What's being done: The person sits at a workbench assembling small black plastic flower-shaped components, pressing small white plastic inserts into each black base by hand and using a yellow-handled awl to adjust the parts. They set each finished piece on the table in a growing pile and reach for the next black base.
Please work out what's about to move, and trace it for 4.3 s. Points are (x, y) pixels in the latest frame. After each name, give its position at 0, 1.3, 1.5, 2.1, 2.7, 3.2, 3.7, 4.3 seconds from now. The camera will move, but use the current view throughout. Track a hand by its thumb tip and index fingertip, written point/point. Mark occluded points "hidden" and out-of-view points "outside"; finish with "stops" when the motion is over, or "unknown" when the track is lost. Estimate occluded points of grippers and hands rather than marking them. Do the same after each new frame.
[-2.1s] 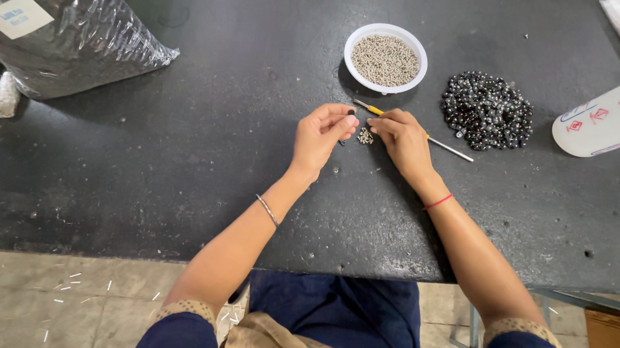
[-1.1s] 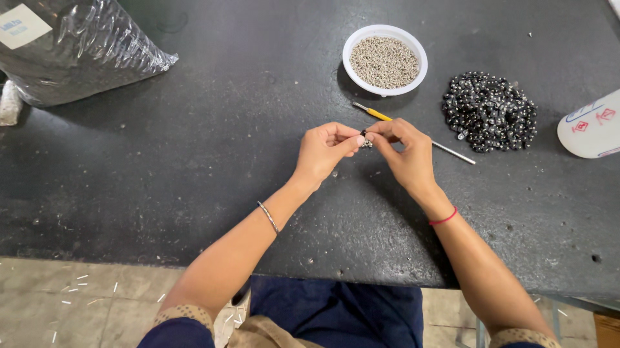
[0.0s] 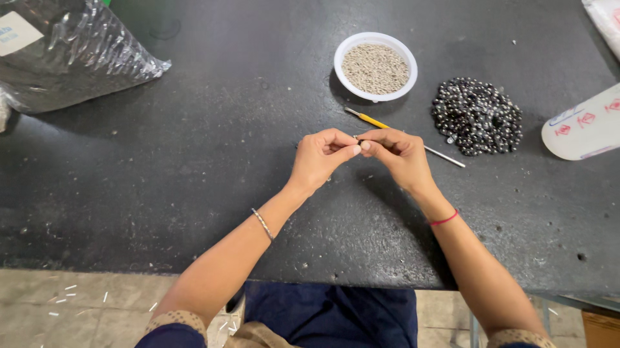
pinch of small silver inserts: hidden hidden hidden hidden hidden hidden (365, 69) (352, 144)
left hand: (355, 148)/(356, 146) (361, 155)/(359, 151) (361, 153)/(360, 148) (313, 113)/(312, 103) (280, 102)/(279, 95) (277, 92)/(276, 84) (277, 92)/(277, 86) (285, 101)/(284, 95)
right hand: (366, 145)/(362, 138) (366, 145)/(368, 146) (364, 141)/(367, 143) (514, 93)/(513, 95) (445, 106)/(471, 86) (359, 81)/(355, 60) (362, 66)/(360, 58) (360, 141)/(354, 135)

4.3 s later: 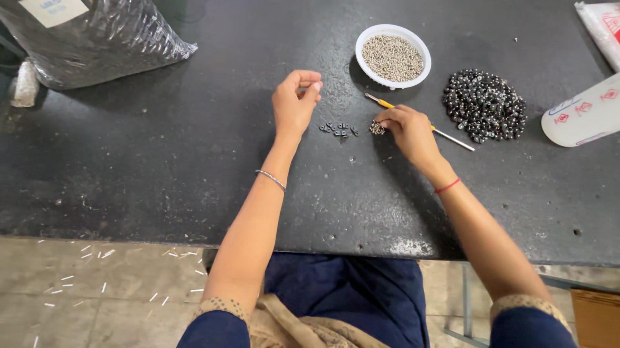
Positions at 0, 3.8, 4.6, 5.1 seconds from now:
handful of black plastic bases: hidden hidden (315, 115) (329, 117)

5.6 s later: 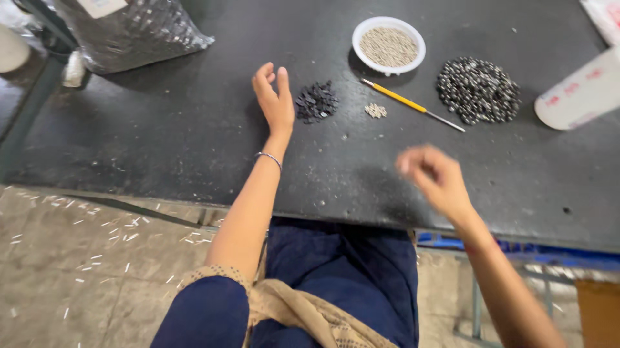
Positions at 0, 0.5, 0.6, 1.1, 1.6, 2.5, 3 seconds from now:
left hand: (288, 61)/(272, 53) (276, 83)/(263, 68) (274, 83)/(261, 69) (271, 84)/(261, 72) (289, 93)/(278, 76) stops
right hand: (406, 171)/(402, 168) (392, 252)/(402, 258) (402, 249)/(404, 253) (399, 230)/(423, 216) (401, 209)/(402, 199) (368, 203)/(373, 192) (412, 219)/(414, 204)

